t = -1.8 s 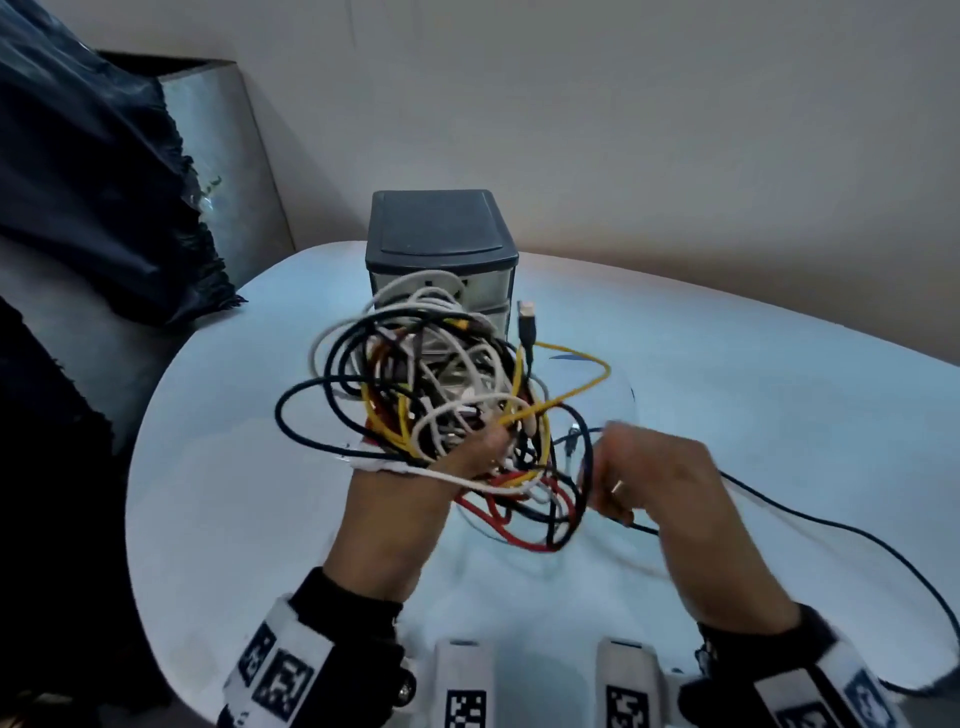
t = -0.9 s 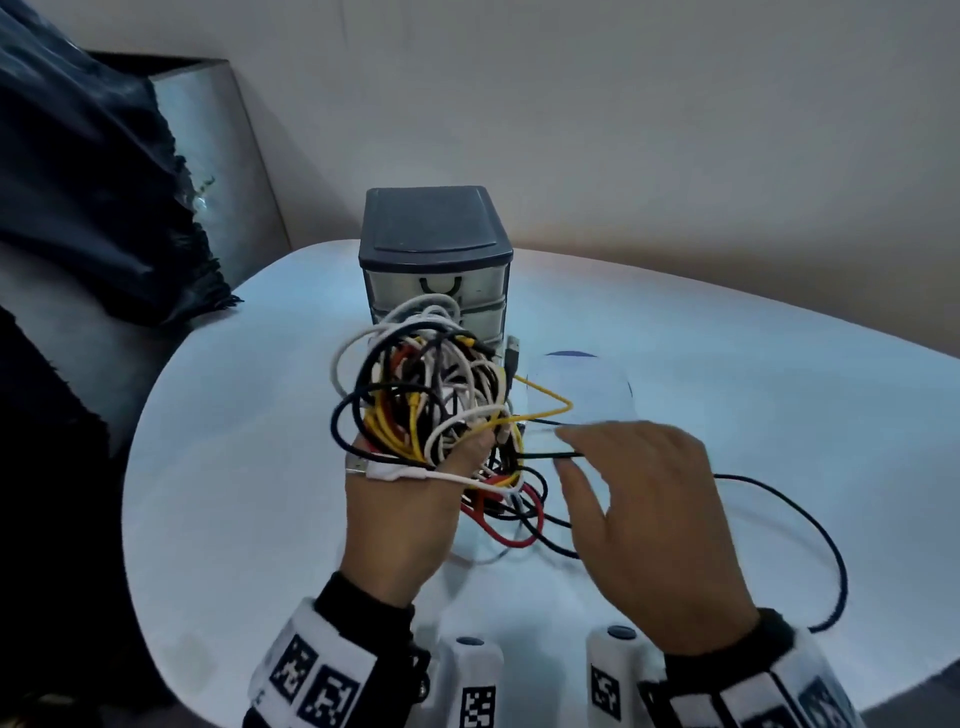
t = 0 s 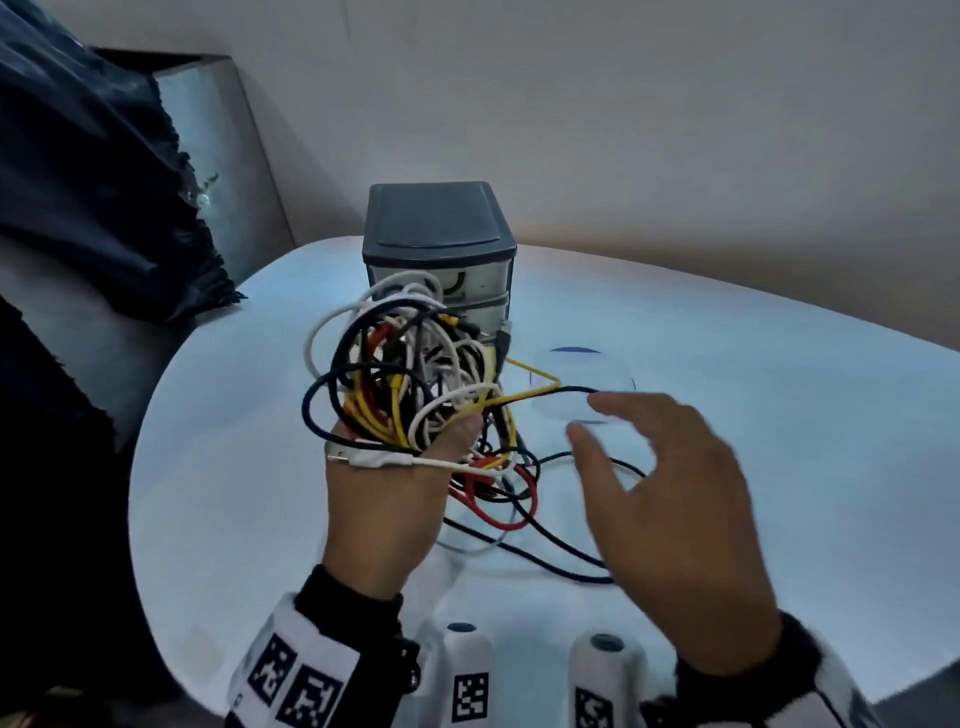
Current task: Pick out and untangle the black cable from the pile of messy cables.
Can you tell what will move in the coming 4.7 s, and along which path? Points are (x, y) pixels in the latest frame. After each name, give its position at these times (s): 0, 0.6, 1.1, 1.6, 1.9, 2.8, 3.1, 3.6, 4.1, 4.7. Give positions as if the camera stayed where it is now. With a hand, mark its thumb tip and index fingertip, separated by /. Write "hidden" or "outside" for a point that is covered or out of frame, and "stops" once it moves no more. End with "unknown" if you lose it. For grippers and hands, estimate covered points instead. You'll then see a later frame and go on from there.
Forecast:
tangled bundle of multicolored cables: (420, 390) (431, 394) (318, 372) (446, 398) (354, 386) (432, 401) (384, 391) (307, 384) (372, 372) (423, 400)
long black cable: (578, 390) (597, 419) (711, 464) (758, 478) (740, 345) (621, 584) (656, 364) (515, 461) (572, 556) (597, 443)
left hand: (481, 421)/(455, 381) (492, 425)/(459, 377) (388, 384)/(358, 361) (498, 430)/(472, 381) (414, 400)/(397, 379) (491, 434)/(468, 380) (445, 412)/(419, 383) (371, 372)/(330, 362) (427, 394)/(409, 348) (447, 416)/(461, 392)
right hand: (576, 426)/(587, 399) (595, 423)/(609, 469) (794, 360)/(830, 336) (580, 420)/(571, 447) (886, 395)/(853, 374) (572, 421)/(574, 442) (683, 370)/(676, 399) (524, 456)/(514, 463) (515, 434)/(527, 443) (585, 419)/(585, 430)

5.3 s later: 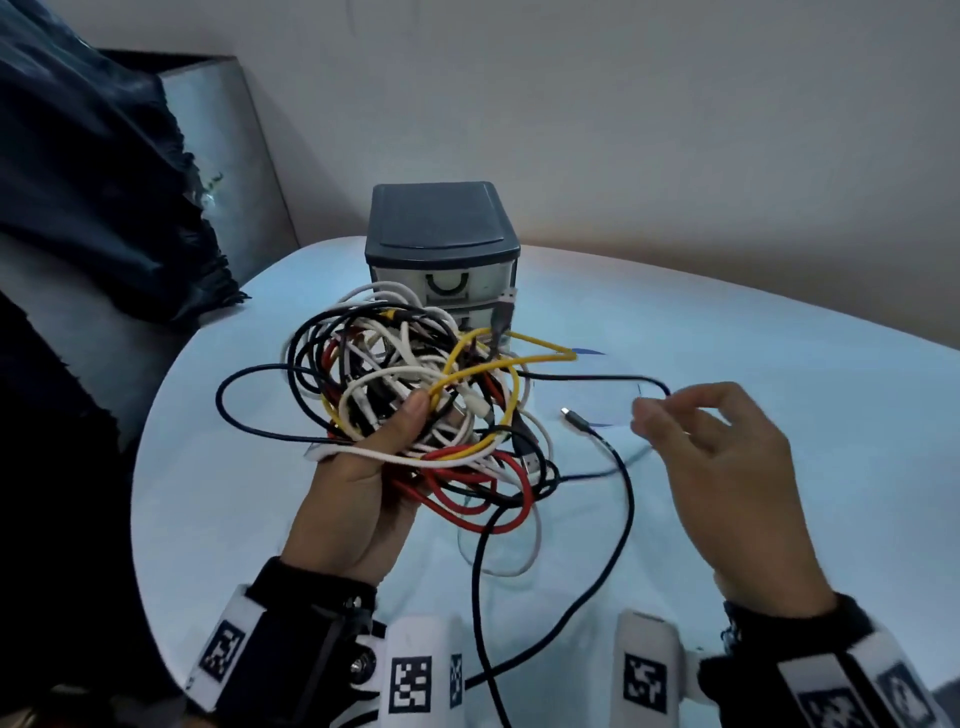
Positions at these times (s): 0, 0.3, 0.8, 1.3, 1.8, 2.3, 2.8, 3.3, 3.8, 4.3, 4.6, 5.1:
tangled bundle of multicolored cables: (413, 398) (409, 395) (432, 411) (419, 417) (427, 419) (424, 416) (393, 405) (392, 406) (428, 421) (379, 408) (396, 412) (397, 414)
long black cable: (660, 386) (607, 407) (619, 422) (688, 430) (657, 439) (640, 432) (662, 412) (691, 425) (680, 438) (727, 428) (724, 450) (756, 389)
left hand: (433, 406)/(445, 373) (409, 396)/(435, 365) (435, 400)/(465, 388) (422, 401)/(451, 397) (433, 410)/(464, 398) (420, 399)/(451, 388) (397, 389)/(423, 384) (398, 398)/(417, 381) (438, 416)/(457, 400) (379, 391)/(403, 375) (401, 400)/(422, 382) (385, 388)/(422, 383)
right hand: (638, 398)/(660, 405) (561, 430)/(552, 486) (547, 448)/(547, 491) (722, 409)/(708, 423) (575, 441)/(580, 453) (554, 434)/(534, 462) (756, 397)/(732, 409) (709, 397)/(692, 402) (602, 416)/(575, 426) (636, 403)/(598, 414) (592, 421)/(576, 432) (614, 408)/(591, 404)

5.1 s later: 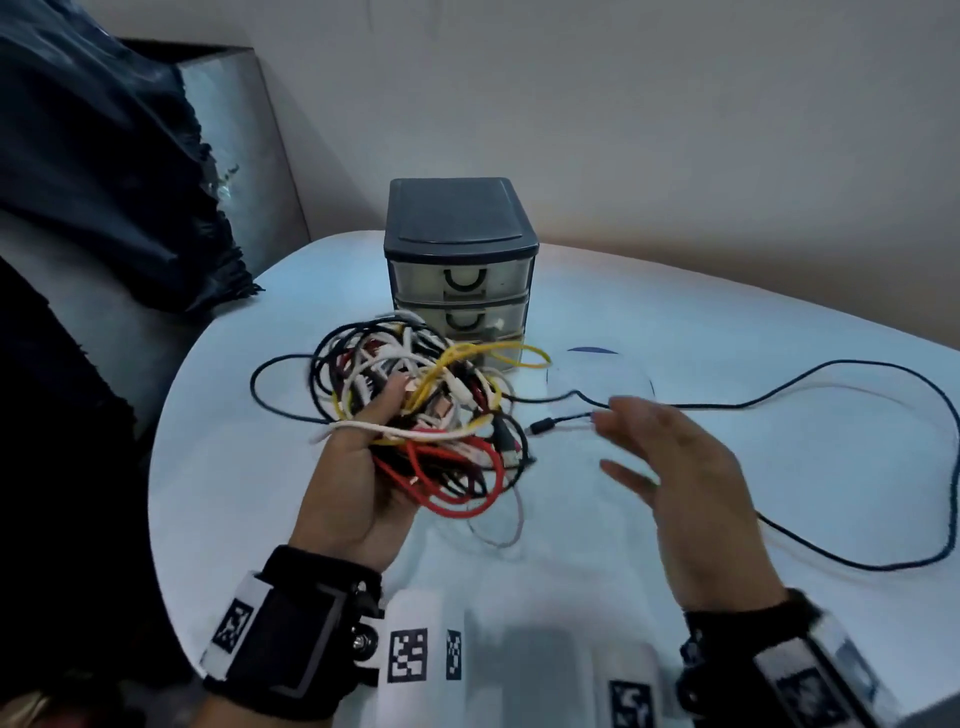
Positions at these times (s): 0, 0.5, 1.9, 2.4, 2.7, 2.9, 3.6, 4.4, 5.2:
tangled bundle of multicolored cables: (415, 408) (435, 411) (447, 413) (393, 399) (471, 423) (450, 417) (454, 419) (458, 420) (529, 454)
long black cable: (780, 390) (779, 435) (757, 427) (739, 433) (717, 430) (715, 428) (710, 433) (293, 231) (496, 119)
left hand: (405, 382)/(440, 378) (444, 407)/(466, 391) (458, 401)/(474, 389) (404, 383)/(422, 378) (489, 416)/(497, 399) (461, 403)/(472, 390) (466, 406)/(476, 389) (497, 421)/(486, 396) (557, 441)/(531, 453)
right hand: (634, 407)/(611, 402) (592, 447)/(578, 464) (583, 452)/(576, 473) (608, 464)/(599, 477) (576, 454)/(563, 468) (583, 457)/(569, 464) (581, 452)/(569, 465) (420, 312)/(432, 297) (580, 155)/(607, 153)

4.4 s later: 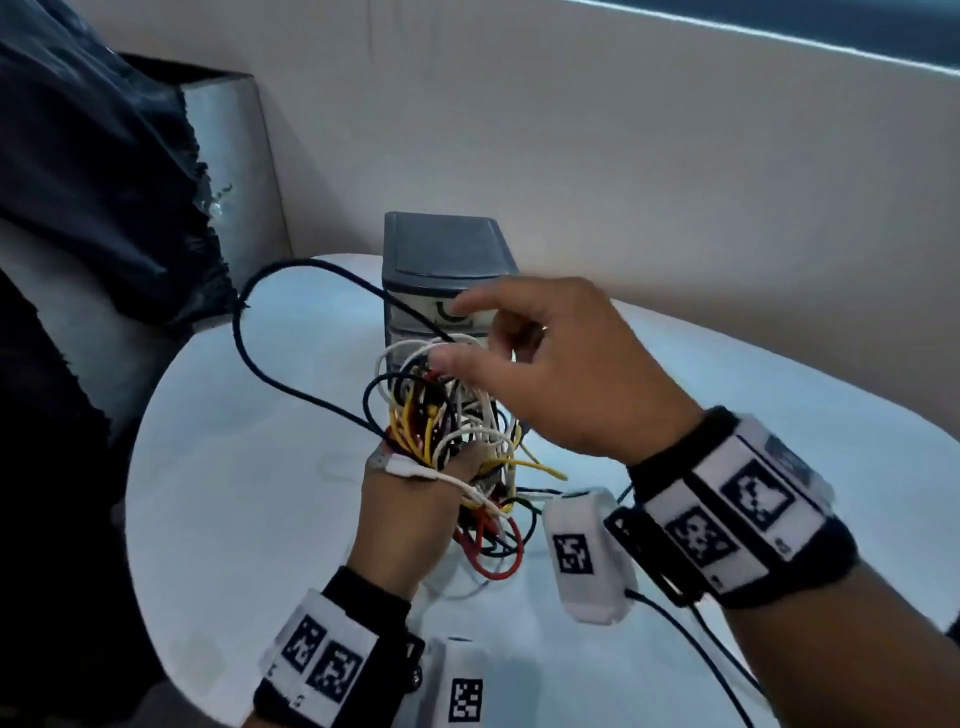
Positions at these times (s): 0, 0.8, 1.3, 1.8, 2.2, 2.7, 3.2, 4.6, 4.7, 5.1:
tangled bundle of multicolored cables: (450, 443) (513, 476) (510, 482) (511, 508) (496, 498) (520, 522) (499, 513) (504, 524) (506, 524) (521, 548)
long black cable: (307, 263) (498, 178) (462, 283) (355, 134) (319, 351) (370, 124) (261, 270) (245, 286) (247, 286) (232, 217)
left hand: (485, 445)/(477, 421) (539, 464)/(515, 475) (529, 480)/(533, 461) (529, 504)/(533, 504) (514, 494)/(515, 480) (535, 519)/(538, 508) (512, 502)/(515, 494) (516, 521)/(521, 502) (519, 517)/(518, 509) (534, 547)/(543, 535)
right hand: (434, 346)/(442, 333) (578, 227)/(596, 223) (528, 370)/(535, 388) (509, 209)/(527, 221) (494, 396)/(501, 404) (503, 83)/(506, 118) (509, 401)/(515, 415) (518, 414)/(526, 431) (530, 372)/(531, 389) (582, 118)/(567, 131)

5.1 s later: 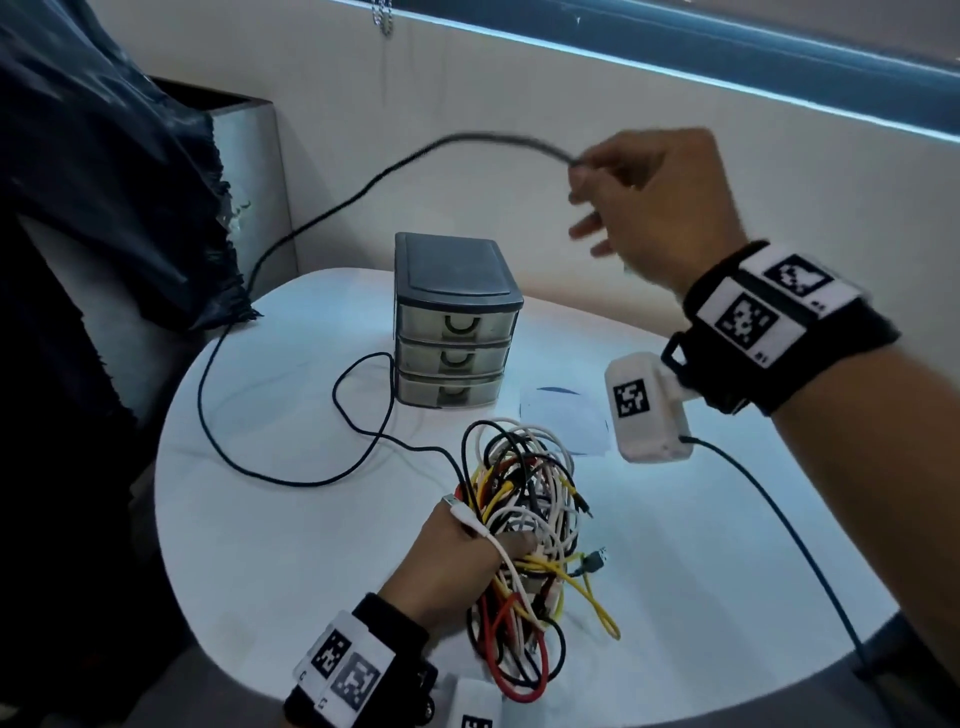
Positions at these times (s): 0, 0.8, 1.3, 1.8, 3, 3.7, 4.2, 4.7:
tangled bundle of multicolored cables: (522, 533) (486, 458) (520, 462) (511, 478) (486, 510) (504, 524) (517, 515) (512, 519)
long black cable: (285, 240) (255, 351) (291, 354) (293, 374) (297, 375) (295, 380) (278, 381) (274, 383)
left hand: (534, 532)/(541, 522) (489, 477)/(495, 469) (492, 443)/(451, 427) (496, 455)/(492, 433) (484, 470)/(484, 471) (495, 467)/(522, 482) stops
right hand: (581, 168)/(568, 177) (546, 498)/(553, 430) (542, 499)/(538, 466) (593, 468)/(547, 470) (619, 443)/(612, 445) (589, 449)/(580, 458) (619, 445)/(611, 450) (577, 459)/(567, 455)

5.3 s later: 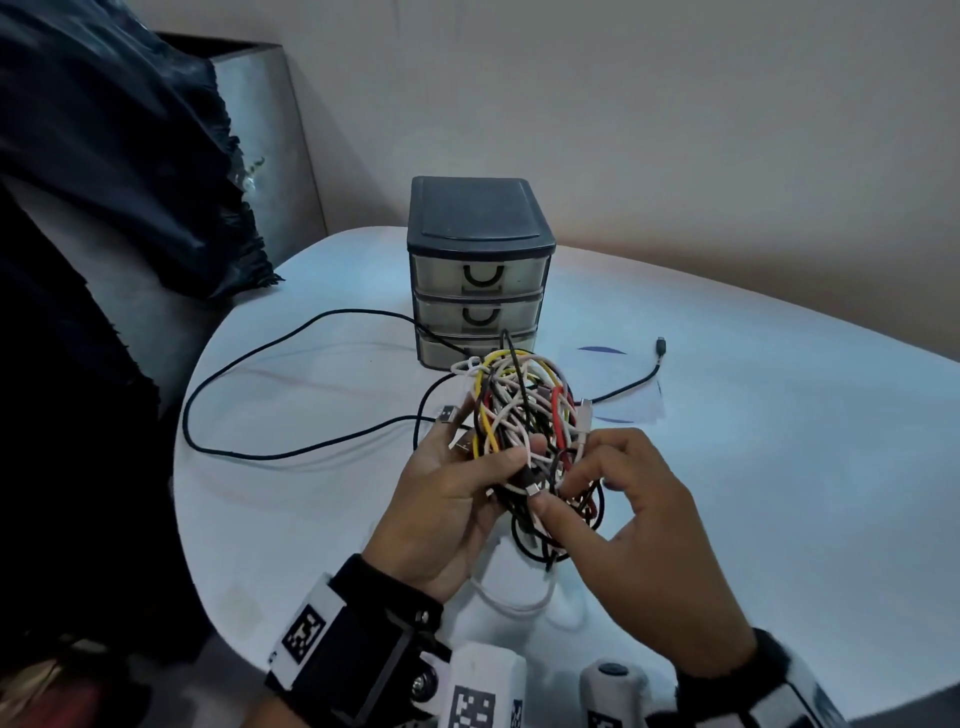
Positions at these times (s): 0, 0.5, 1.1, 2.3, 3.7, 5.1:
tangled bundle of multicolored cables: (525, 443) (522, 441) (530, 440) (529, 460) (497, 442) (505, 473)
long black cable: (255, 351) (257, 351) (263, 346) (250, 352) (268, 337) (299, 332)
left hand: (527, 461)/(519, 407) (523, 474)/(500, 389) (527, 470)/(497, 380) (570, 499)/(540, 387) (513, 451)/(461, 394) (495, 405)/(447, 415)
right hand: (539, 502)/(567, 503) (554, 504)/(536, 497) (569, 479)/(564, 483) (599, 453)/(595, 476) (603, 449)/(587, 437) (539, 514)/(546, 544)

